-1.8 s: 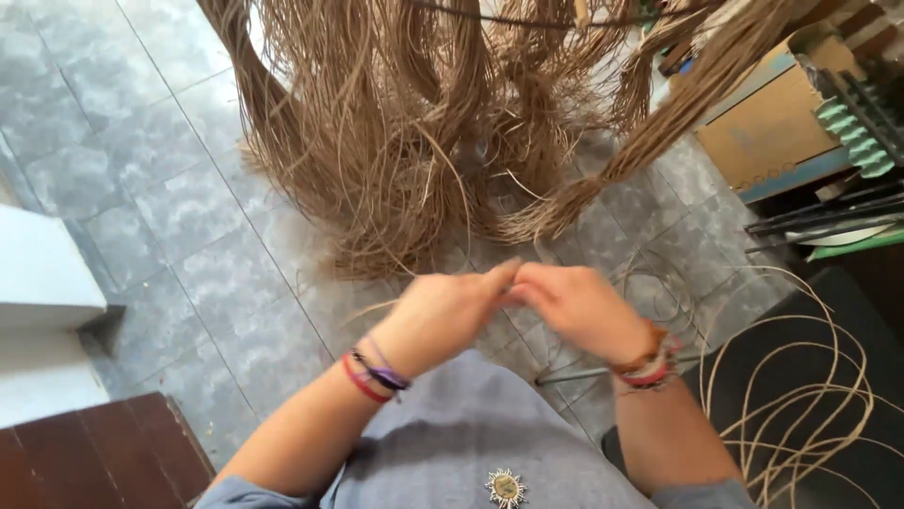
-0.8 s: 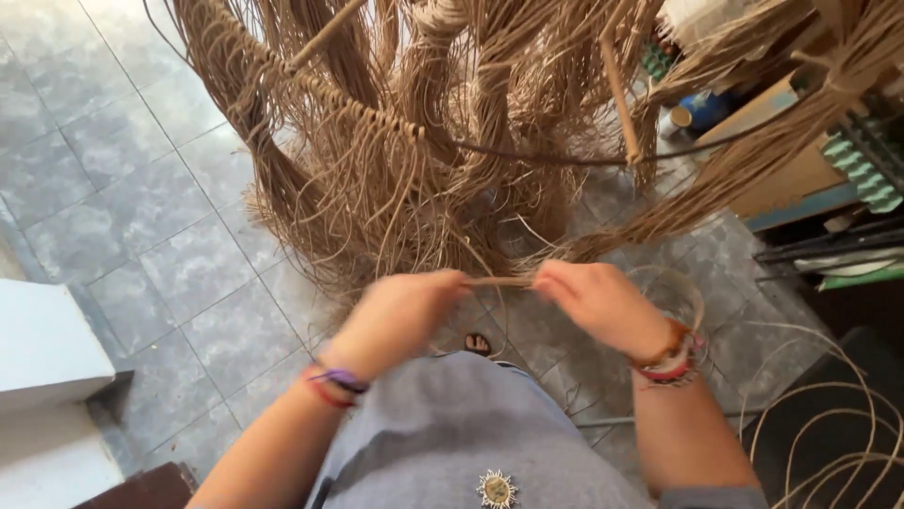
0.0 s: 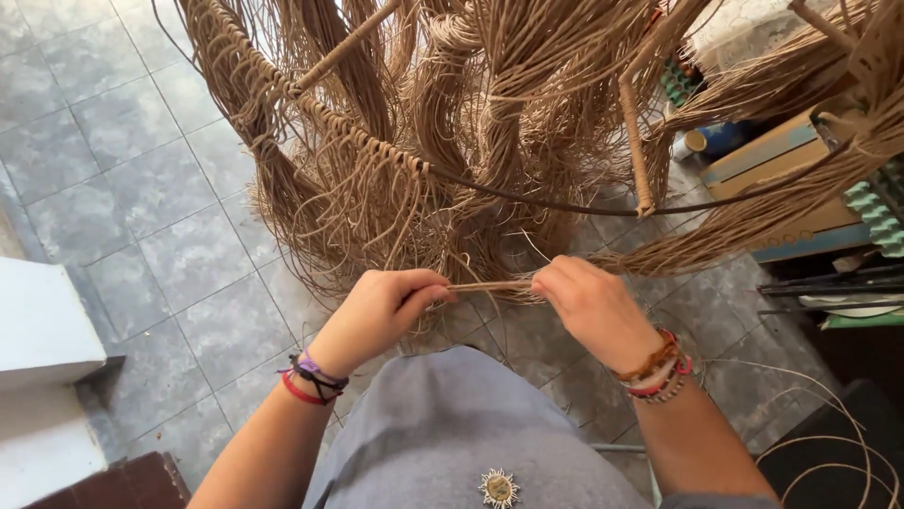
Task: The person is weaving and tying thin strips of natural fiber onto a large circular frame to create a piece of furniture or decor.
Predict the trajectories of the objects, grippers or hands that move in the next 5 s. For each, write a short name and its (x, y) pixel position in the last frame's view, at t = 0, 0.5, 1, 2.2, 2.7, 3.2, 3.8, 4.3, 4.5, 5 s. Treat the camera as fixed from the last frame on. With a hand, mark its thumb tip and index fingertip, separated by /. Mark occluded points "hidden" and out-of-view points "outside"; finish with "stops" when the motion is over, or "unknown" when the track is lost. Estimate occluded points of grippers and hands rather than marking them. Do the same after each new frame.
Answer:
thin tan fiber strand: (490, 286) (487, 282) (514, 268) (547, 231) (531, 243) (534, 238) (531, 249) (524, 253) (522, 260) (518, 250)
left hand: (444, 291)/(453, 295) (435, 281)/(448, 290) (459, 258)/(477, 245) (559, 265)/(556, 260) (531, 285)/(539, 278) (529, 277)/(536, 266) (540, 284)/(536, 295) (526, 306)/(524, 309) (516, 321)/(492, 331) (526, 274)/(522, 298)
right hand: (535, 284)/(547, 296) (529, 290)/(543, 297) (557, 262)/(547, 252) (539, 276)/(541, 275) (541, 268)/(532, 274) (543, 252)/(535, 270) (543, 258)/(537, 246) (535, 257)/(526, 246) (535, 258)/(527, 246) (529, 253)/(518, 243)

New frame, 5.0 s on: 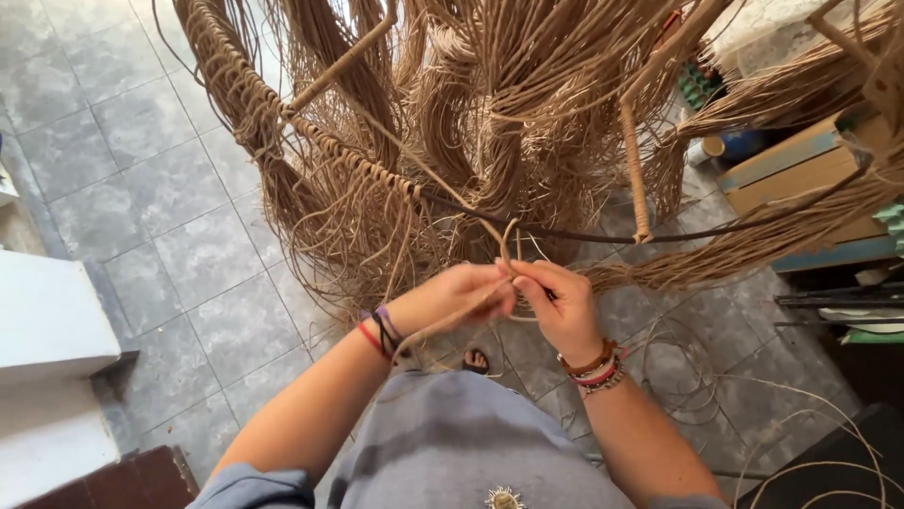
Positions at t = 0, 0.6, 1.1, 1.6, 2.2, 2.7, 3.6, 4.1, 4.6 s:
thin tan fiber strand: (506, 269) (503, 265) (503, 273) (498, 277) (500, 255) (492, 249) (479, 255) (396, 275) (454, 264)
left hand: (514, 293)/(509, 318) (517, 288)/(508, 310) (444, 330)/(431, 325) (439, 314)/(434, 319) (444, 157)/(456, 220) (396, 106)/(416, 162) (417, 246)/(413, 301) (406, 260)/(394, 285) (430, 326)/(474, 303)
right hand: (516, 273)/(506, 262) (516, 268)/(506, 257) (522, 261)/(511, 255) (518, 274)/(506, 272) (518, 274)/(515, 271) (509, 298)/(490, 305) (497, 241)/(512, 239) (507, 240)/(525, 242) (501, 356)/(500, 314)

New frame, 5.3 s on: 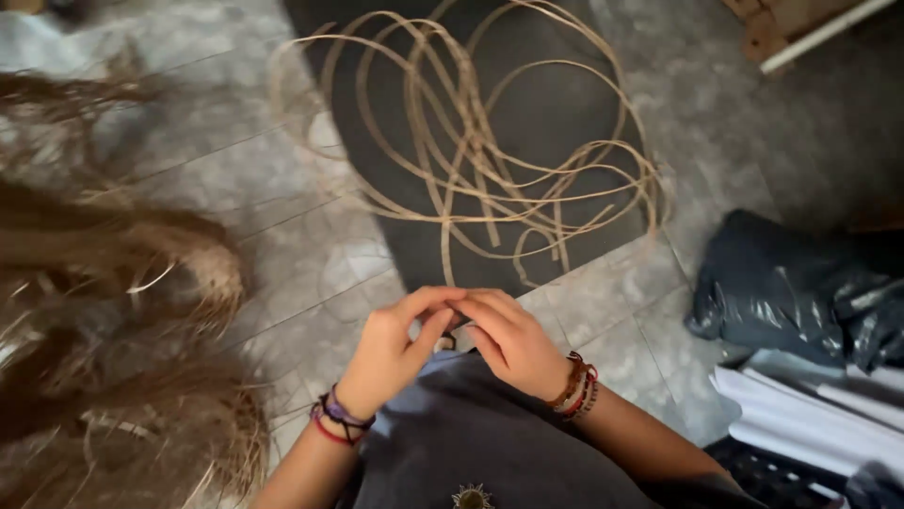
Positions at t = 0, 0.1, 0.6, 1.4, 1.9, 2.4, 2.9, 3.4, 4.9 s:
thin tan fiber strand: hidden hidden (564, 181) (596, 134) (575, 139) (573, 165) (552, 142) (541, 127) (517, 70)
left hand: (446, 315)/(462, 297) (482, 278)/(501, 263) (522, 216)/(534, 201) (582, 139)/(590, 141) outside/(543, 10) (600, 150)/(626, 164) (568, 140)/(590, 146) (510, 59)/(535, 83) (544, 68)/(563, 102)
right hand: (466, 326)/(450, 301) (501, 297)/(488, 270) (563, 200)/(563, 184) (602, 203)/(588, 206) (624, 222)/(611, 239) (579, 183)/(624, 155) (582, 185)/(600, 147) (562, 186)/(561, 178) (563, 164)/(557, 166)

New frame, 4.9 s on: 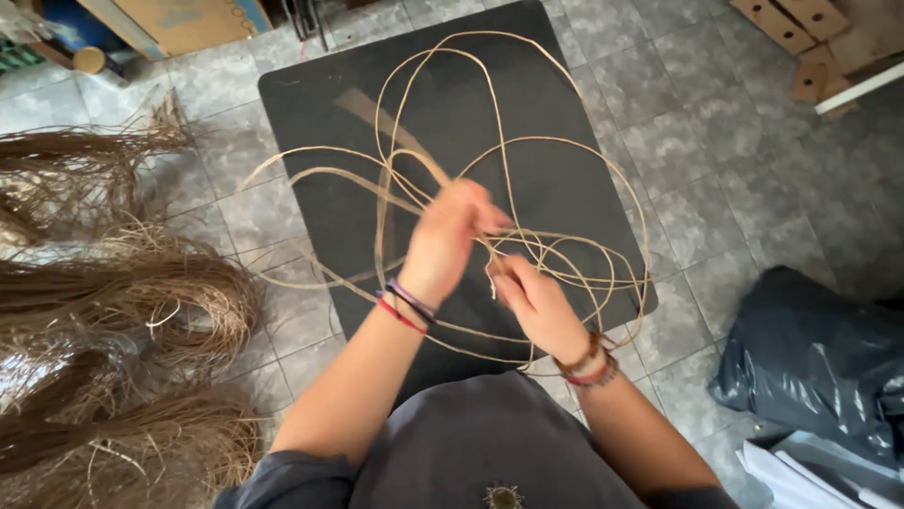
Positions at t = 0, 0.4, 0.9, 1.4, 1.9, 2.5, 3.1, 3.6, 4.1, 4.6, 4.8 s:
thin tan fiber strand: (445, 187) (479, 222) (488, 272) (472, 353) (486, 450) outside outside outside outside outside outside
left hand: (469, 189)/(485, 226) (470, 188)/(500, 211) (476, 246)/(515, 260) (486, 349)/(507, 376) (496, 458)/(531, 459) outside outside outside outside outside outside
right hand: (496, 278)/(493, 276) (515, 284)/(512, 289) (532, 309)/(515, 326) (508, 402)/(490, 396) (508, 471)/(486, 456) outside outside outside outside outside outside

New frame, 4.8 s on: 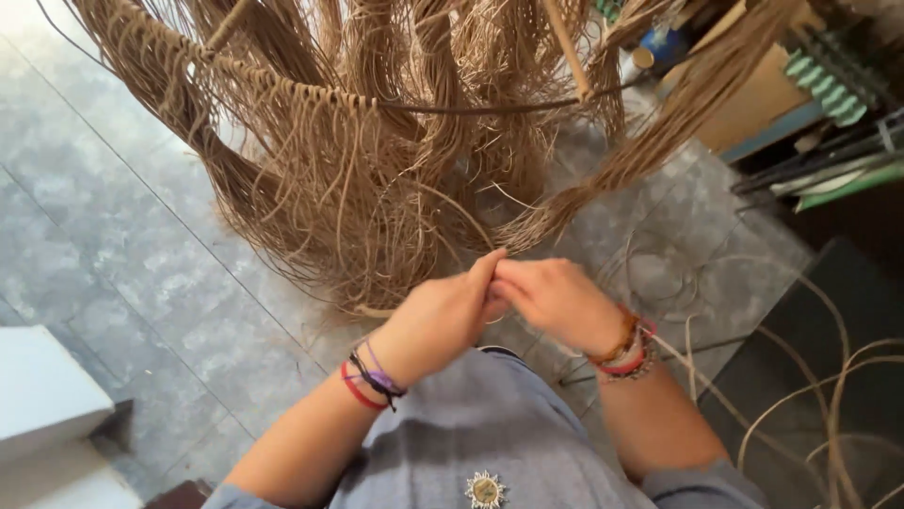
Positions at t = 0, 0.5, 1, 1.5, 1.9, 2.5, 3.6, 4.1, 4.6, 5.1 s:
thin tan fiber strand: (492, 269) (501, 228) (456, 209) (454, 161) (464, 122) (496, 152) (499, 183) (488, 176) (493, 171) (484, 179)
left hand: (487, 305)/(500, 253) (509, 240)/(504, 211) (396, 211)/(404, 212) (436, 214)/(437, 200) (470, 156)/(459, 105) (508, 206)/(515, 190) (448, 244)/(428, 182) (477, 181)/(457, 194) (495, 169)/(480, 155) (449, 200)/(448, 195)
right hand: (500, 286)/(493, 285) (507, 230)/(515, 239) (520, 204)/(530, 221) (512, 143)/(499, 143) (482, 109)/(491, 121) (516, 204)/(498, 188) (498, 167)/(496, 183) (493, 174)/(499, 180) (489, 177)/(492, 189) (492, 178)/(488, 190)

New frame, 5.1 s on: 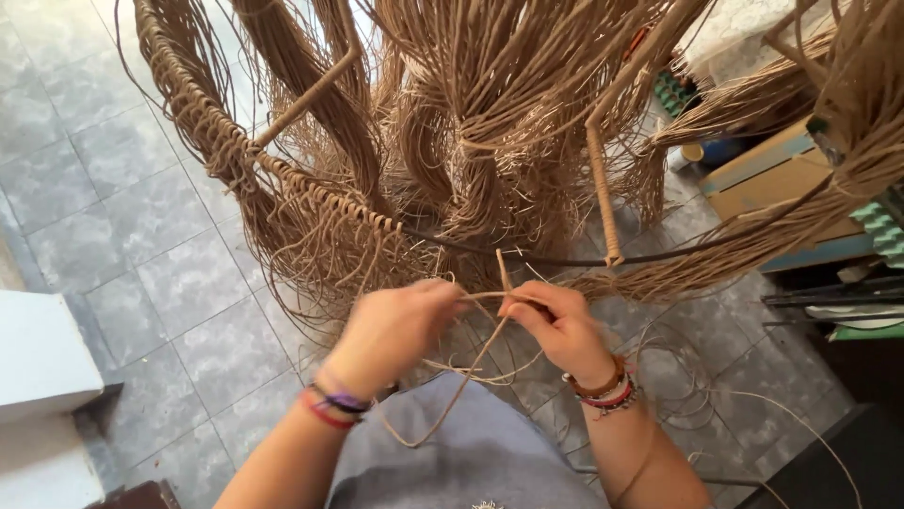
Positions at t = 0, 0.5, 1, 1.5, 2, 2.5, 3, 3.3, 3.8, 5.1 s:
thin tan fiber strand: (497, 297) (491, 293) (485, 311) (483, 282) (478, 277) (471, 270) (449, 283) (453, 271) (442, 271) (493, 313)
left hand: (457, 309)/(458, 302) (402, 311)/(401, 314) (368, 357)/(366, 345) (447, 252)/(477, 271) (439, 166)/(453, 213) (404, 130)/(422, 180) (439, 300)/(433, 347) (411, 287)/(412, 333) (401, 292)/(403, 337) (499, 457)/(508, 464)
right hand: (505, 301)/(498, 311) (518, 290)/(509, 306) (502, 298)/(489, 310) (499, 288)/(493, 275) (498, 306)/(485, 295) (490, 317)/(471, 309) (460, 329)/(453, 314) (478, 271)/(487, 238) (449, 253)/(462, 252) (518, 499)/(529, 461)

